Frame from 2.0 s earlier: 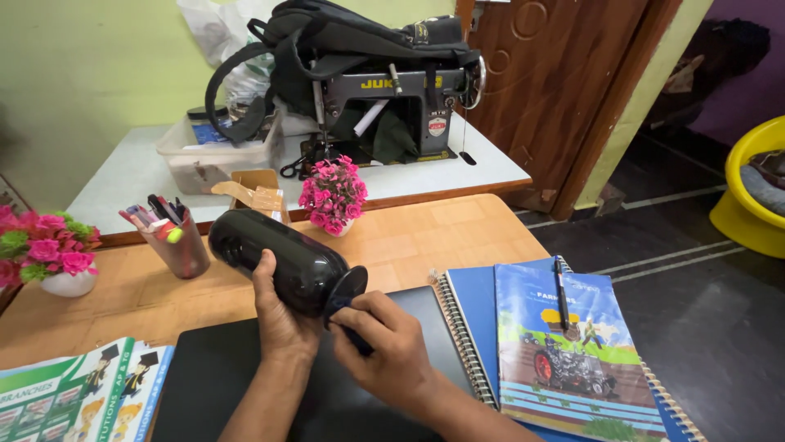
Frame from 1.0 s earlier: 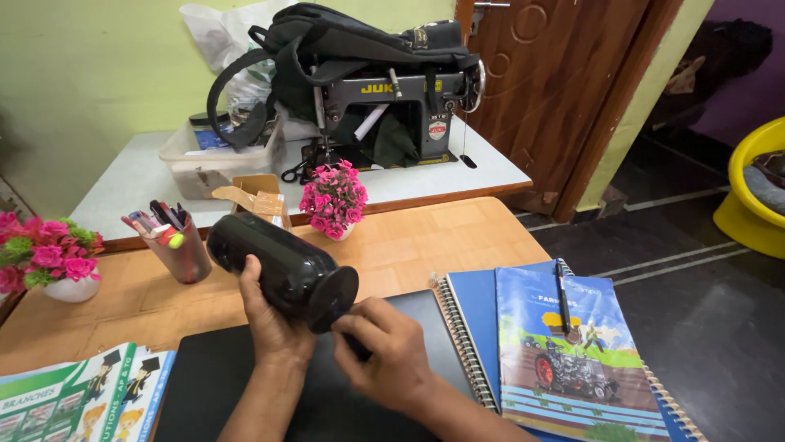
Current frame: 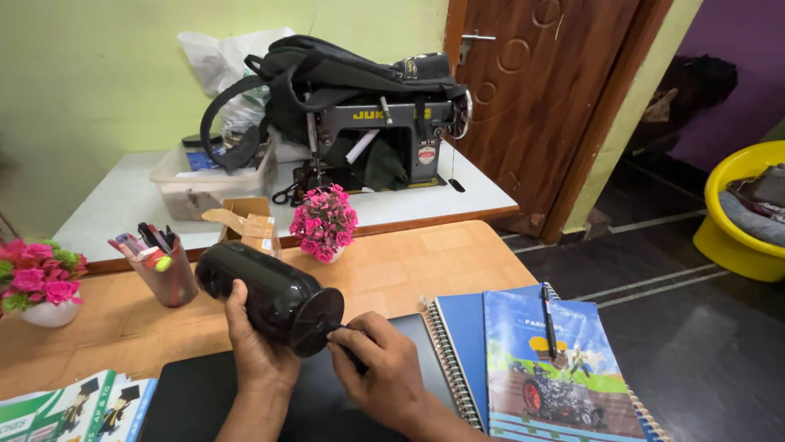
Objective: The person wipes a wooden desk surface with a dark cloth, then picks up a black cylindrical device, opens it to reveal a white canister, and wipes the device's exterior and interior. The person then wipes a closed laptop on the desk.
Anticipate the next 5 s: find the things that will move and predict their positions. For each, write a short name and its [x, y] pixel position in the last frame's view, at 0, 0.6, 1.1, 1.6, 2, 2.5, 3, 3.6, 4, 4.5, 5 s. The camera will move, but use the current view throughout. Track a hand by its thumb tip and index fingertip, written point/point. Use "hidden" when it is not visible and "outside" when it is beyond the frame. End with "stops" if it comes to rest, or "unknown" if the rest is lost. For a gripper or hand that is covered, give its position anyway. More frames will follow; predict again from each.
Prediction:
dark blue cloth: [350, 354] [363, 339] [363, 335] [356, 331] [364, 336] [367, 334] [352, 344] [331, 369] [330, 367] [335, 357] [330, 362]
left hand: [234, 283]/[264, 266] [239, 288]/[269, 273] [241, 285]/[271, 270] [242, 289]/[273, 275] [240, 290]/[267, 274] [237, 293]/[267, 276] [228, 293]/[259, 275] stops
right hand: [333, 348]/[333, 336] [341, 338]/[354, 321] [346, 333]/[350, 319] [340, 333]/[355, 303] [349, 334]/[352, 310] [348, 334]/[364, 313] [350, 346]/[337, 308] [332, 381]/[309, 318] [331, 379]/[310, 317] [338, 370]/[325, 304] [323, 374]/[321, 322]

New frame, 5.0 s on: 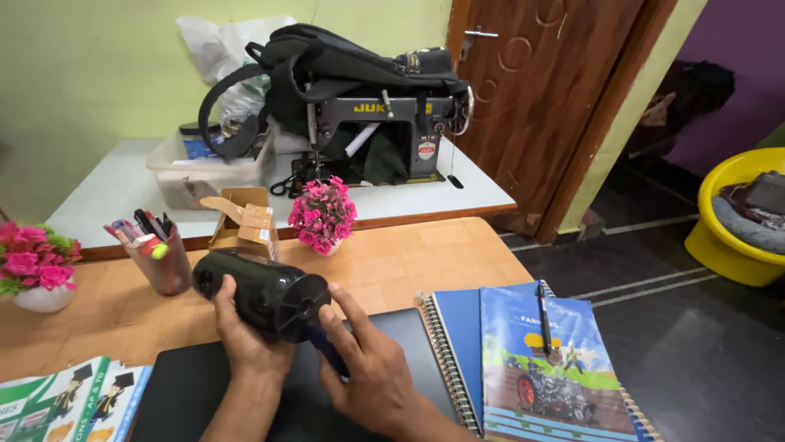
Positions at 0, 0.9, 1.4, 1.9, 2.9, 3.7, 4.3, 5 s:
black cylindrical device: [260, 293] [260, 289] [256, 291] [256, 290] [287, 295] [287, 295] [292, 291] [290, 289]
dark blue cloth: [329, 347] [331, 346] [362, 310] [369, 336] [366, 330] [358, 336] [374, 331] [376, 329]
left hand: [223, 280]/[259, 264] [222, 277]/[255, 259] [216, 277]/[246, 259] [216, 275]/[249, 258] [257, 277]/[284, 266] [260, 278]/[289, 270] [280, 275]/[302, 269] [273, 275]/[297, 266]
right hand: [321, 359]/[322, 307] [333, 344]/[358, 270] [365, 314]/[391, 268] [350, 324]/[382, 336] [334, 331]/[369, 322] [344, 348]/[332, 318] [353, 321]/[361, 308] [356, 327]/[365, 316]

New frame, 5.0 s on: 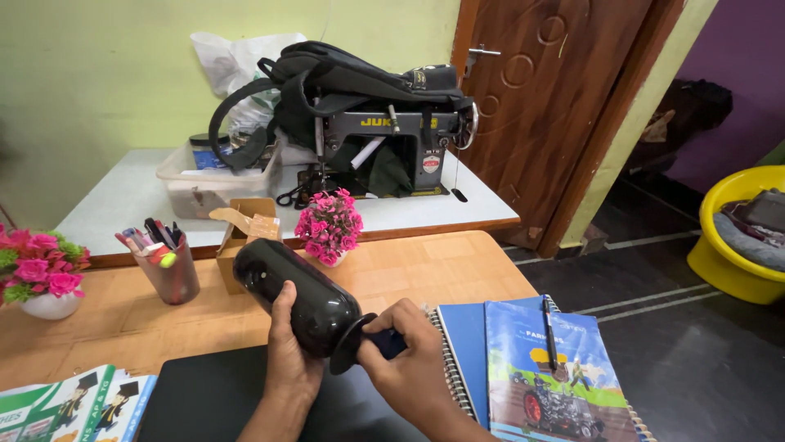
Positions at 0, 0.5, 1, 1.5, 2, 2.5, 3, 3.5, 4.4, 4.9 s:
black cylindrical device: [300, 301] [304, 307] [298, 301] [301, 306] [297, 305] [298, 305] [297, 306] [299, 306] [339, 267] [378, 298]
dark blue cloth: [386, 343] [389, 342] [393, 340] [384, 345] [375, 356] [367, 366] [350, 386] [354, 382] [342, 310] [333, 267]
left hand: [286, 287]/[308, 279] [278, 288]/[305, 280] [279, 287]/[299, 275] [272, 289]/[296, 277] [268, 289]/[298, 278] [267, 290]/[290, 278] [270, 290]/[294, 280] [277, 289]/[311, 284] [356, 309]/[332, 274] [393, 356]/[360, 286]
right hand: [367, 340]/[376, 330] [368, 344]/[375, 335] [373, 337]/[388, 330] [367, 343]/[379, 333] [359, 351]/[371, 341] [349, 364]/[358, 350] [336, 393]/[337, 379] [340, 376]/[343, 364] [341, 338]/[336, 296] [324, 300]/[321, 274]

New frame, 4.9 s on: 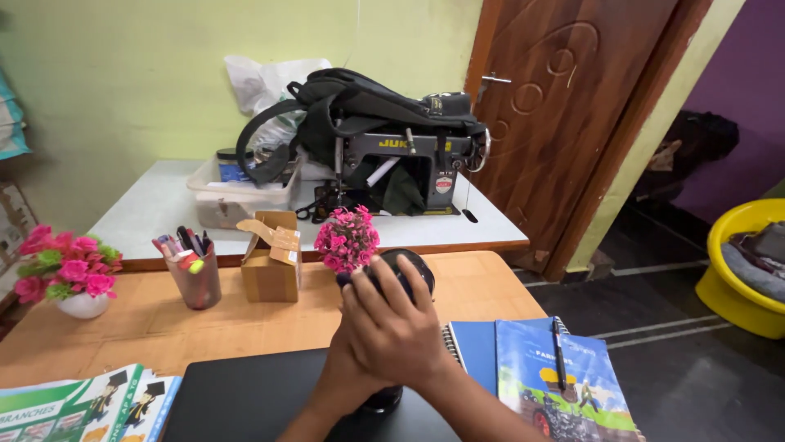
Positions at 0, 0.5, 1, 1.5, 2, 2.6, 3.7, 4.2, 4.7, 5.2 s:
black cylindrical device: [395, 313] [386, 328] [385, 324] [386, 323] [389, 326] [391, 326] [380, 305] [352, 306] [357, 297] [373, 319]
dark blue cloth: [358, 280] [368, 276] [369, 271] [370, 268] [371, 264] [460, 262] [428, 299] [397, 311] [379, 311] [411, 312]
left hand: [409, 371]/[378, 301] [402, 377]/[367, 294] [401, 378]/[370, 300] [398, 379]/[340, 278] [398, 385]/[340, 277] [413, 381]/[380, 295] [380, 349]/[365, 301] [355, 315]/[339, 301] [379, 342]/[349, 288] [386, 344]/[362, 291]
right hand: [349, 312]/[347, 286] [375, 256]/[365, 269] [404, 310]/[384, 312] [402, 301]/[380, 303] [404, 274]/[381, 282] [434, 243]/[434, 258] [415, 316]/[410, 309] [383, 328]/[411, 316] [355, 309]/[381, 288] [435, 332]/[400, 303]

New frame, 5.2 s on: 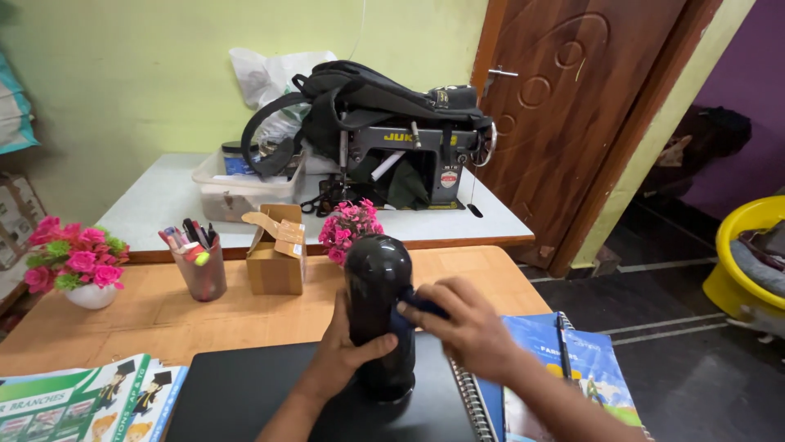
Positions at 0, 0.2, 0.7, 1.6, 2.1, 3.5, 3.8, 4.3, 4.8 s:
black cylindrical device: [380, 313] [383, 315] [361, 295] [440, 243] [467, 237] [468, 226] [468, 225] [470, 221] [462, 237]
dark blue cloth: [417, 307] [430, 285] [391, 365] hidden hidden [353, 415] stops
pink flowers in small white pot: [350, 231] [350, 231] [350, 231] [350, 231] [350, 231] [371, 232] [376, 236] [375, 249] [375, 249]
left hand: [393, 338]/[369, 286] [395, 341]/[370, 285] [377, 318]/[346, 270] [450, 278]/[419, 236] [452, 269]/[442, 239] [383, 258]/[340, 246] [388, 261]/[342, 247] [367, 333]/[329, 290] [253, 435]/[237, 384]
right hand: [442, 327]/[407, 298] [429, 319]/[418, 304] [412, 360]/[404, 351] [424, 287]/[455, 246] [454, 267]/[483, 238] [455, 254]/[490, 230] [455, 251]/[491, 226] [459, 225]/[514, 198] [302, 438]/[290, 377]

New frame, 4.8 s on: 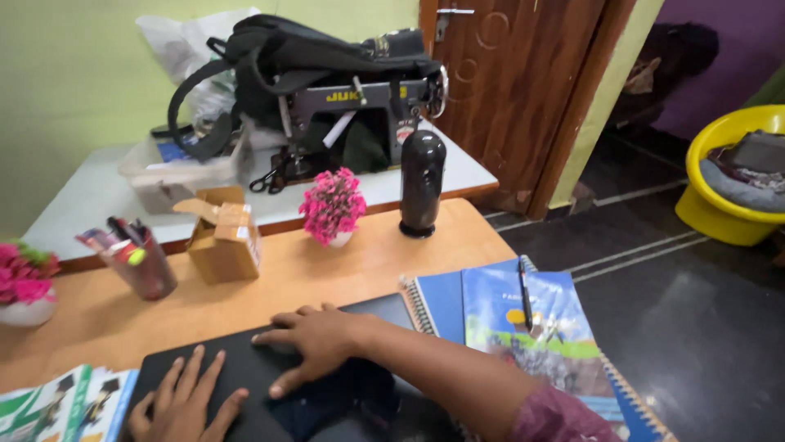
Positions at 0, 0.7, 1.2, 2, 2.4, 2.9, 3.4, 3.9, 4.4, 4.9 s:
dark blue cloth: [341, 397] [361, 325] [234, 346] [233, 345] [221, 349] [171, 438] [224, 404] [227, 401] [199, 418] [226, 394]
stack of green-covered booklets: [59, 413] [59, 413] [59, 413] outside outside outside outside outside outside outside
left hand: [239, 399]/[213, 357] [219, 412]/[188, 372] [116, 391]/[94, 381] [102, 425]/[102, 385] [129, 435]/[75, 397] outside outside outside outside outside
right hand: [275, 392]/[259, 341] [325, 395]/[327, 338] [159, 407]/[199, 339] [154, 418]/[179, 349] [139, 412]/[168, 356] outside outside outside outside outside/[119, 437]

